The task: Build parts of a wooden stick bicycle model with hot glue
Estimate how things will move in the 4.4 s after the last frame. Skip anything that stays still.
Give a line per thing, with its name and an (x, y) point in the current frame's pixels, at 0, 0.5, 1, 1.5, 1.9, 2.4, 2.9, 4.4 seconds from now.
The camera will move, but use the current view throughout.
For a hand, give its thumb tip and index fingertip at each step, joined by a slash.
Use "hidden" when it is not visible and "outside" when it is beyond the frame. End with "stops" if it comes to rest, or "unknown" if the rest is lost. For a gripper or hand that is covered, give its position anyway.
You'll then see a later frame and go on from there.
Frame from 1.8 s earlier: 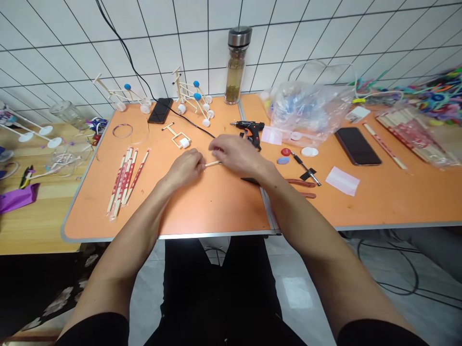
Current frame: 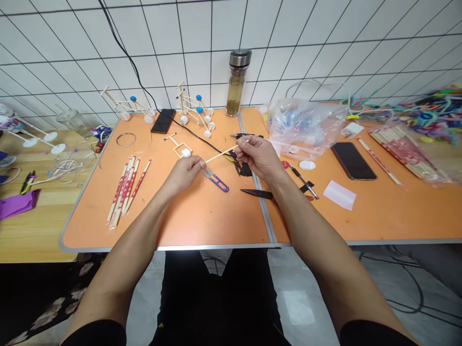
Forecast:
thin wooden stick: (219, 156) (221, 160) (214, 170) (209, 181) (201, 188) (197, 191) (196, 192) (207, 188)
left hand: (204, 164)/(205, 171) (215, 168)/(213, 175) (217, 171)/(217, 177) (221, 170)/(219, 177) (216, 171)/(216, 177) (218, 170)/(215, 176) (216, 169)/(215, 176) (220, 173)/(215, 176)
right hand: (236, 142)/(238, 145) (231, 144)/(233, 150) (230, 145)/(229, 151) (218, 158)/(224, 163) (213, 164)/(220, 167) (212, 166)/(218, 168) (210, 168)/(218, 170) (218, 155)/(219, 163)

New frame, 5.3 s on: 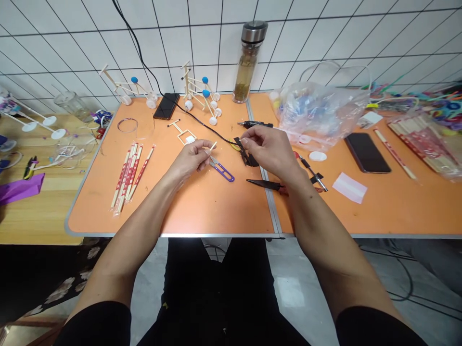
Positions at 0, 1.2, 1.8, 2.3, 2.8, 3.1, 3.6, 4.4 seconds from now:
thin wooden stick: (205, 160) (199, 158) (191, 168) (183, 163) (190, 170) (192, 171) (191, 166) (194, 168)
red-handled pliers: (278, 187) (249, 171) (221, 173) (221, 145) (221, 148) (218, 148) (220, 148) (230, 145)
left hand: (214, 152)/(215, 149) (220, 146)/(211, 156) (214, 138)/(204, 151) (195, 122)/(193, 134) (215, 141)/(210, 148) (215, 142)/(212, 149) (209, 139)/(207, 144) (214, 139)/(212, 145)
right hand: (244, 142)/(241, 145) (246, 165)/(245, 169) (211, 155)/(209, 161) (220, 161)/(217, 158) (218, 157)/(225, 167) (216, 158)/(222, 171) (218, 154)/(220, 164) (223, 155)/(226, 162)

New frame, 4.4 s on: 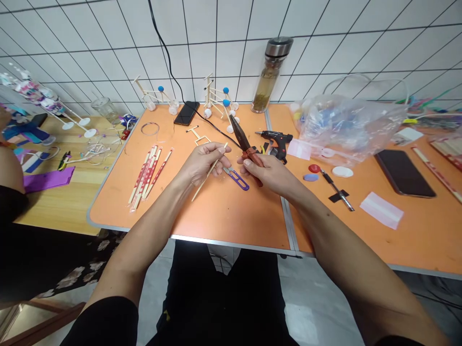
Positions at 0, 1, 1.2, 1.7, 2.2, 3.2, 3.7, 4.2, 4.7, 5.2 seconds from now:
thin wooden stick: (209, 172) (209, 177) (208, 177) (207, 177) (205, 174) (218, 150) (222, 153) (230, 155) stops
red-handled pliers: (248, 153) (240, 156) (240, 157) (240, 160) (247, 153) (255, 203) stops
left hand: (232, 146)/(229, 151) (237, 151)/(230, 156) (238, 151)/(231, 157) (237, 152)/(230, 159) (230, 145)/(224, 151) (218, 132)/(208, 140) (221, 136)/(215, 146) (229, 147)/(222, 154) (226, 149)/(223, 154) (224, 145)/(219, 152)
right hand: (240, 162)/(242, 169) (239, 167)/(245, 174) (240, 167)/(243, 173) (235, 168)/(241, 172) (242, 162)/(251, 166) (230, 166)/(232, 171) (235, 163)/(233, 170) (244, 159)/(243, 162) stops

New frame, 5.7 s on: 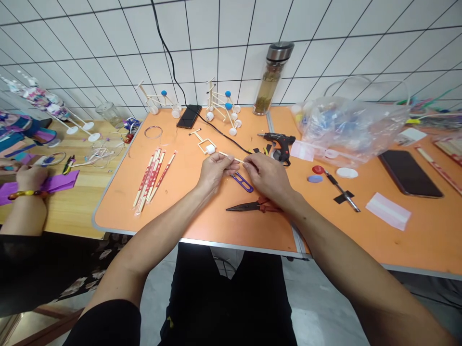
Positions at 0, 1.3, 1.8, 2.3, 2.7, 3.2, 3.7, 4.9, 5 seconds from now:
thin wooden stick: (238, 160) (238, 160) (238, 160) (238, 161) (237, 160) (231, 156) (226, 128) (225, 111) (225, 111)
left hand: (235, 152)/(230, 160) (238, 151)/(233, 160) (238, 152)/(233, 159) (238, 156)/(234, 160) (239, 153)/(233, 158) (226, 145)/(221, 152) (215, 145)/(214, 145) (232, 159)/(234, 158) (233, 160)/(234, 158)
right hand: (246, 163)/(244, 168) (247, 164)/(244, 168) (246, 163)/(244, 169) (245, 164)/(244, 170) (243, 164)/(241, 169) (244, 163)/(242, 166) (243, 138)/(241, 140) (236, 120)/(234, 121) (237, 120)/(234, 120)

